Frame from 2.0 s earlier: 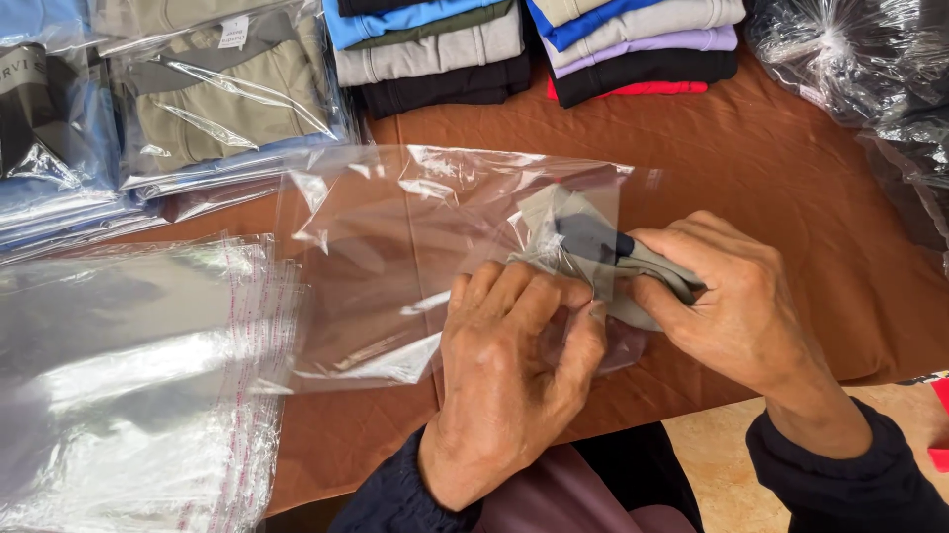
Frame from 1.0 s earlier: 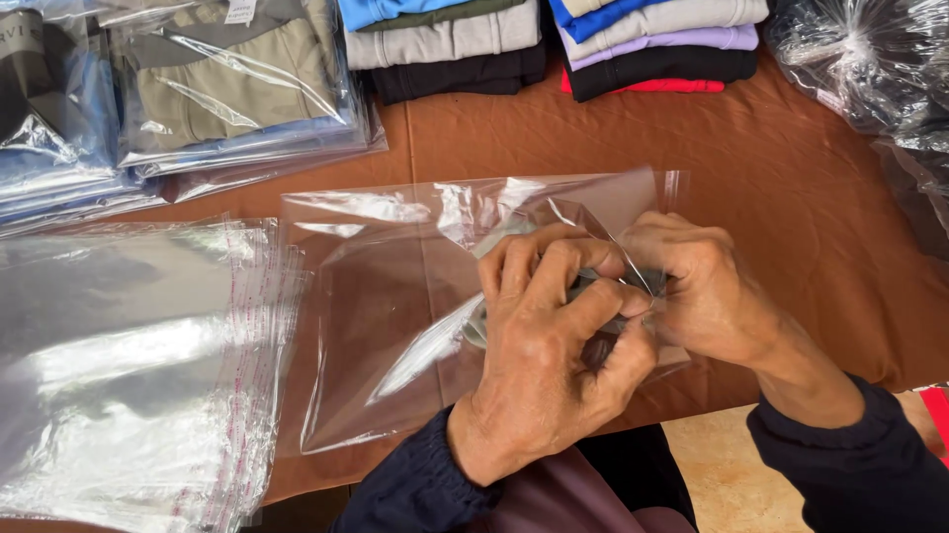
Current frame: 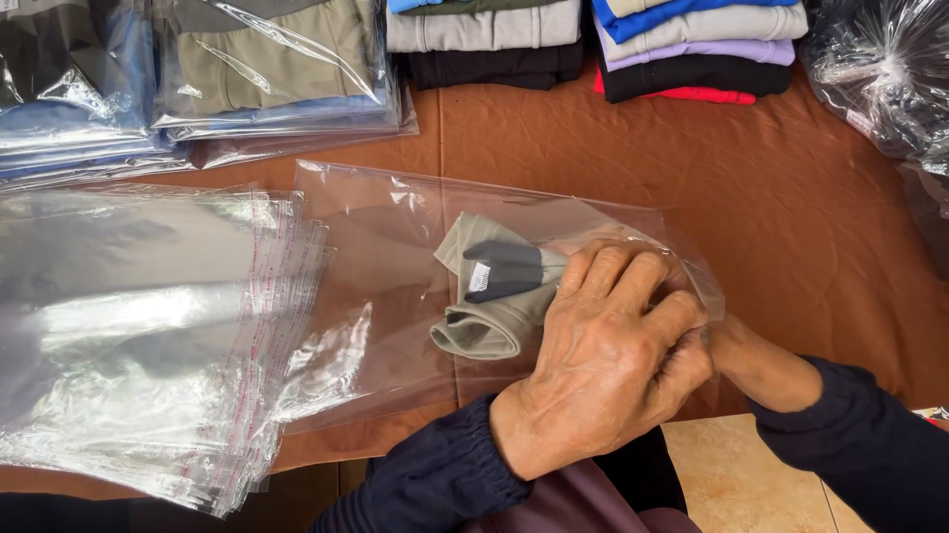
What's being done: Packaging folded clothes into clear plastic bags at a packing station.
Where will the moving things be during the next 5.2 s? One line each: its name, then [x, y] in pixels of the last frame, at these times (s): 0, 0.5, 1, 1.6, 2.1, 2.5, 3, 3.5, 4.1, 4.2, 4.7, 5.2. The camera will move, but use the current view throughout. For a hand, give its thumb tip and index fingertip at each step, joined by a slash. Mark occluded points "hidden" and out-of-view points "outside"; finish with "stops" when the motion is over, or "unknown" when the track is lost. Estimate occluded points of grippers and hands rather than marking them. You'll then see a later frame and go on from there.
folded khaki boxer shorts: [526, 290] [508, 277] [496, 292] [506, 295] [519, 291] [522, 292] [522, 288] [503, 273] [474, 274] [471, 274] [451, 281] [442, 285]
clear plastic bag: [489, 296] [485, 287] [481, 300] [498, 295] [496, 286] [496, 286] [496, 286] [482, 276] [459, 279] [456, 279] [444, 283] [447, 291]
left hand: [695, 329]/[686, 324] [713, 324]/[719, 323] [690, 335]/[689, 326] [642, 435]/[616, 369] [617, 446]/[601, 373] [536, 416]/[474, 317] [517, 403]/[450, 311] [612, 450]/[580, 332] [579, 374]/[605, 348] [579, 377]/[609, 356] [579, 384]/[606, 357] [523, 400]/[445, 295]
right hand: [573, 300]/[554, 254] [579, 248]/[563, 219] [556, 283]/[518, 224] [551, 252]/[534, 203] [573, 299]/[562, 227] [576, 327]/[548, 270] [568, 304]/[540, 244] [574, 360]/[533, 291] [543, 355]/[490, 298] [533, 356]/[480, 298] [523, 347]/[465, 296] [602, 349]/[564, 292]

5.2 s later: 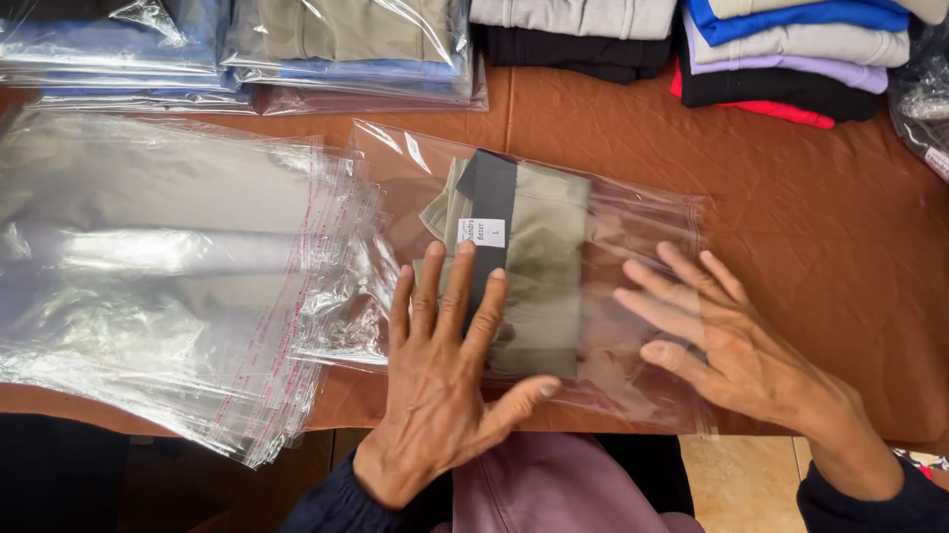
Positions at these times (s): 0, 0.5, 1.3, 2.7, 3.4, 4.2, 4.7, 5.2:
folded khaki boxer shorts: [507, 266] [502, 266] [489, 268] [597, 299] [610, 305] [617, 294] [585, 269] [586, 258]
clear plastic bag: [512, 274] [504, 266] [506, 271] [599, 309] [610, 305] [621, 290] [593, 282] [596, 265]
left hand: [569, 393]/[514, 277] [636, 374]/[646, 322] [669, 438]/[663, 343] [519, 330]/[498, 250] [625, 161]/[589, 179] [626, 158]/[593, 180] [556, 143]/[543, 162] [539, 139]/[536, 156]
right hand: [646, 356]/[615, 293] [610, 365]/[579, 297] [644, 343]/[604, 282] [848, 358]/[839, 369] [750, 380]/[760, 425] [749, 344]/[757, 371] [738, 311]/[740, 343] [733, 249]/[732, 249]

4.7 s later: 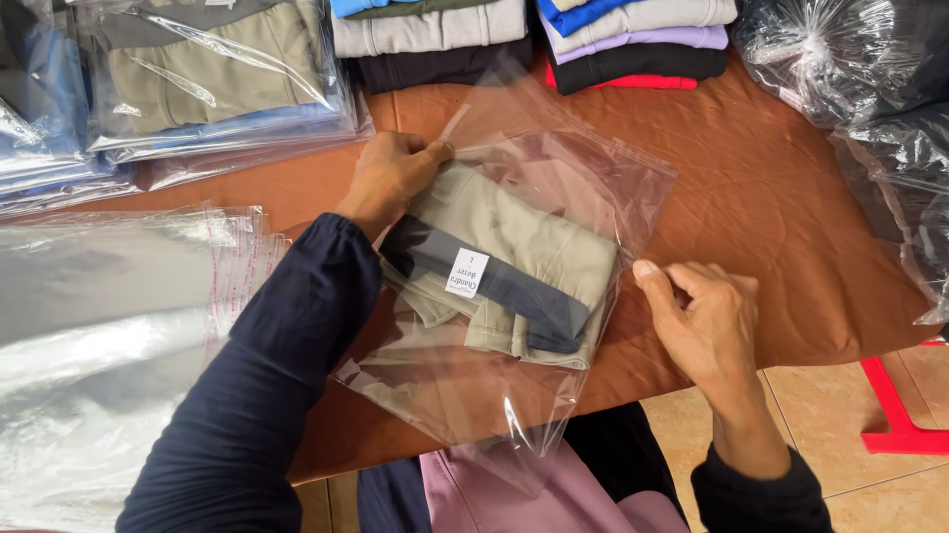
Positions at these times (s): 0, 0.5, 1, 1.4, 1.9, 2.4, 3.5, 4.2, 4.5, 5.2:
folded khaki boxer shorts: [501, 264] [499, 254] [515, 224] [495, 215] [482, 218] [507, 210] [515, 229] [496, 277] stops
clear plastic bag: [512, 274] [510, 258] [522, 184] [515, 168] [520, 158] [548, 165] [540, 205] [510, 314] [517, 266] [506, 276]
left hand: [448, 150]/[442, 170] [432, 150]/[434, 166] [378, 103]/[381, 129] [346, 48]/[365, 88] [365, 5]/[393, 36] [414, 102]/[425, 111] [388, 274]/[397, 271] [434, 384]/[431, 365] [396, 298]/[405, 301] [392, 343]/[384, 306]
right hand: [643, 272]/[653, 301] [622, 216]/[622, 216] [726, 165]/[724, 172] [774, 150]/[765, 157] [654, 187]/[636, 162] [658, 198]/[648, 193] [700, 263]/[671, 254] [659, 286]/[646, 283] [607, 228]/[613, 235] [631, 260]/[661, 192]

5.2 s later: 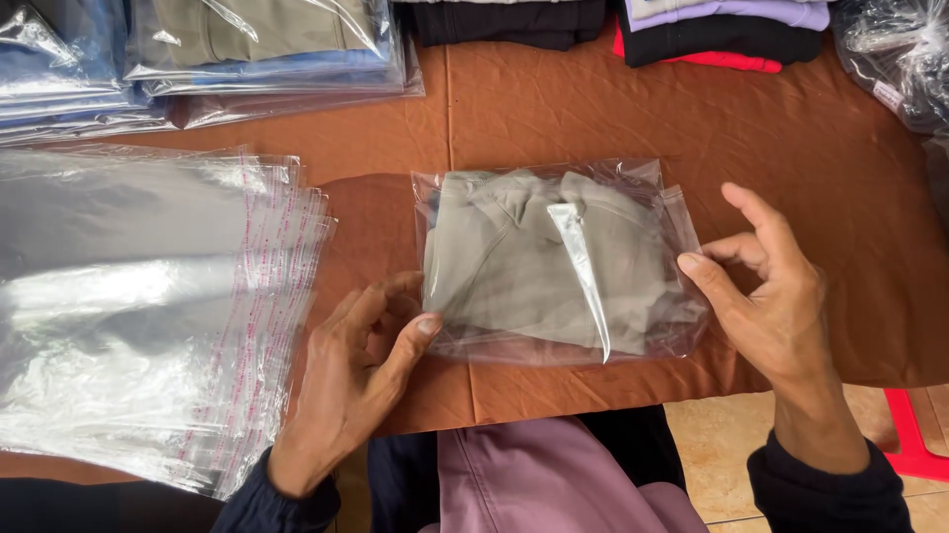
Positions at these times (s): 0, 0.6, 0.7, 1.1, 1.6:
folded khaki boxer shorts: [546, 259] [531, 260] [531, 260] [535, 257] [522, 248]
clear plastic bag: [552, 262] [546, 260] [545, 260] [539, 257] [525, 249]
left hand: [428, 322]/[419, 282] [420, 334]/[397, 304] [430, 362]/[424, 328] [421, 359]/[427, 330] [391, 277]/[390, 268]
right hand: [684, 256]/[729, 185] [678, 242]/[712, 195] [676, 286]/[706, 238] [628, 365]/[642, 297] [628, 328]/[606, 293]

